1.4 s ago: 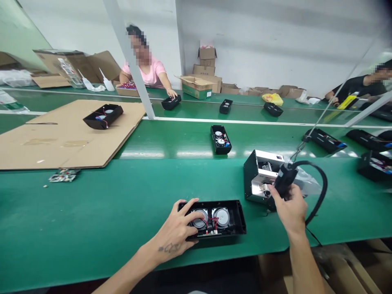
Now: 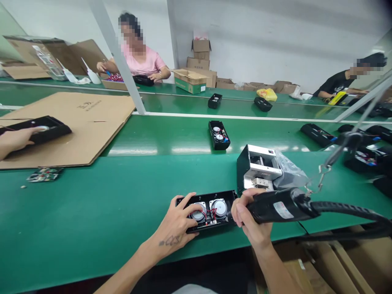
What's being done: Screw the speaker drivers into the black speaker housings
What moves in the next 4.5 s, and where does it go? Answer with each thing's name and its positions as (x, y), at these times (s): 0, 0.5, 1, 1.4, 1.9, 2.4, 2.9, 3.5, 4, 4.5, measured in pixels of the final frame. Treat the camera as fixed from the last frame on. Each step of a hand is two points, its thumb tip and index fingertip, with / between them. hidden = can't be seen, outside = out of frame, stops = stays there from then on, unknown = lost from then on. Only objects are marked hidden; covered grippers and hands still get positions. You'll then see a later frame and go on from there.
black electric screwdriver: (277, 207) (352, 187) (289, 188) (308, 172) (275, 192) (284, 196) (294, 195) (354, 186) (307, 185) (273, 178)
right hand: (239, 203)/(245, 195) (319, 161)/(332, 160) (275, 179)/(281, 179) (284, 163)/(289, 166) (254, 187)/(257, 183) (255, 193)/(256, 185) (271, 188)/(272, 181) (320, 170)/(331, 169) (282, 175)/(290, 175) (257, 175)/(261, 173)

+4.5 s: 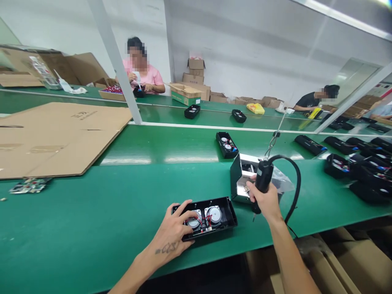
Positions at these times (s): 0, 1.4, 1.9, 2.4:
black electric screwdriver: (262, 183) (216, 224) (269, 198) (271, 176)
left hand: (193, 239)/(192, 237) (196, 235)/(201, 230) (193, 240)/(194, 234) (213, 243)/(214, 225)
right hand: (248, 180)/(252, 178) (186, 227)/(191, 224) (239, 193)/(245, 191) (253, 175)/(259, 177)

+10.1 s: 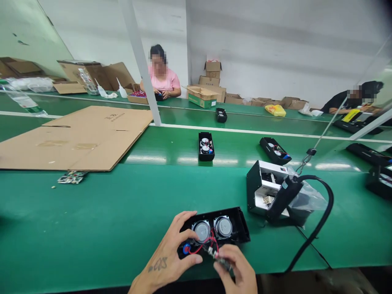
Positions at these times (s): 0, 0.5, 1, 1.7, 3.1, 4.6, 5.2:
black electric screwdriver: (284, 198) (284, 198) (284, 198) (284, 198) (284, 198) (287, 203) (299, 189)
black speaker housing with two drivers: (213, 231) (213, 234) (217, 233) (215, 220) (213, 218) (215, 230) (214, 228)
left hand: (199, 256)/(198, 243) (190, 233)/(197, 236) (199, 265)/(203, 248) (203, 242)/(204, 237) (204, 233)/(193, 224) (205, 256)/(199, 251) (207, 252)/(199, 248)

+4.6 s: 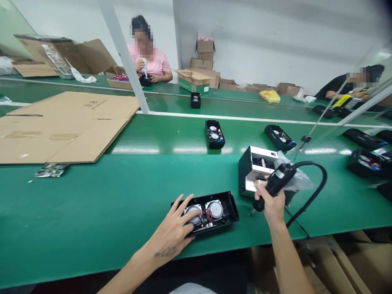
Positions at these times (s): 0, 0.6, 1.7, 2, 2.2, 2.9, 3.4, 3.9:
black electric screwdriver: (274, 185) (285, 171) (272, 207) (266, 208) (277, 204) (329, 181) (278, 189) (278, 226)
left hand: (196, 237)/(190, 233) (198, 234)/(191, 231) (203, 236)/(196, 231) stops
right hand: (257, 184)/(264, 180) (263, 172)/(271, 176) (240, 206)/(244, 199) (234, 206)/(241, 203) unknown

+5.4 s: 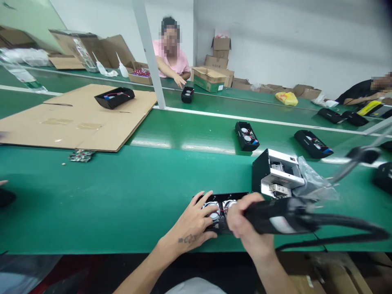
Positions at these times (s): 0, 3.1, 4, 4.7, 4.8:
black electric screwdriver: (273, 216) (294, 187) stops
black speaker housing with two drivers: (224, 212) (228, 132) stops
black speaker housing with two drivers: (6, 198) (216, 194) (234, 225) (228, 219) (228, 219)
left hand: (217, 235)/(217, 224) (192, 200)/(187, 180) (198, 206)/(198, 200) (201, 209)/(203, 204) (201, 209)/(203, 204)

